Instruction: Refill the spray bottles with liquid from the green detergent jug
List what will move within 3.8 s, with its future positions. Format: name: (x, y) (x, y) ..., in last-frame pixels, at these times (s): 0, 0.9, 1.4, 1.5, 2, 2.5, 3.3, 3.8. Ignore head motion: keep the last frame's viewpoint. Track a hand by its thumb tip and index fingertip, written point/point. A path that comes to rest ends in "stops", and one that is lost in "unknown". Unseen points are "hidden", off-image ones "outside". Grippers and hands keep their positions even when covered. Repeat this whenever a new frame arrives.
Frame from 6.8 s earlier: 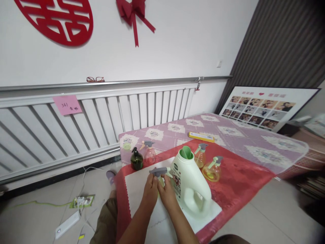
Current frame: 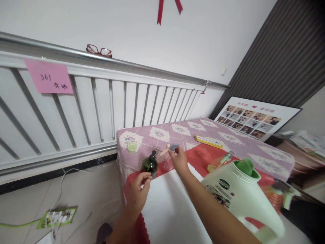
pink spray bottle body: (166, 161) (176, 209) (175, 206) (175, 205) (173, 203) (170, 200) stops
gray and pink spray head: (172, 148) (197, 193) (191, 182) (193, 183) (192, 182) (188, 180) (191, 184) (192, 184)
left hand: (150, 179)/(150, 175) (179, 231)/(172, 188) unknown
right hand: (169, 149)/(171, 148) (183, 192)/(186, 188) (183, 189)/(179, 183) (183, 188)/(180, 181) (178, 185)/(178, 182) (177, 185)/(179, 181) (181, 188)/(182, 184) (181, 187)/(183, 184)

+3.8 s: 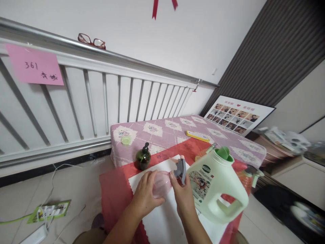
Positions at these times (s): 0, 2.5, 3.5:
pink spray bottle body: (161, 184) (118, 163) (183, 212)
gray and pink spray head: (180, 169) (144, 185) (141, 186)
left hand: (160, 198)/(157, 170) (129, 165)/(111, 156) (181, 229)/(173, 192)
right hand: (171, 172)/(173, 170) (154, 183)/(146, 178) (239, 203)/(236, 195)

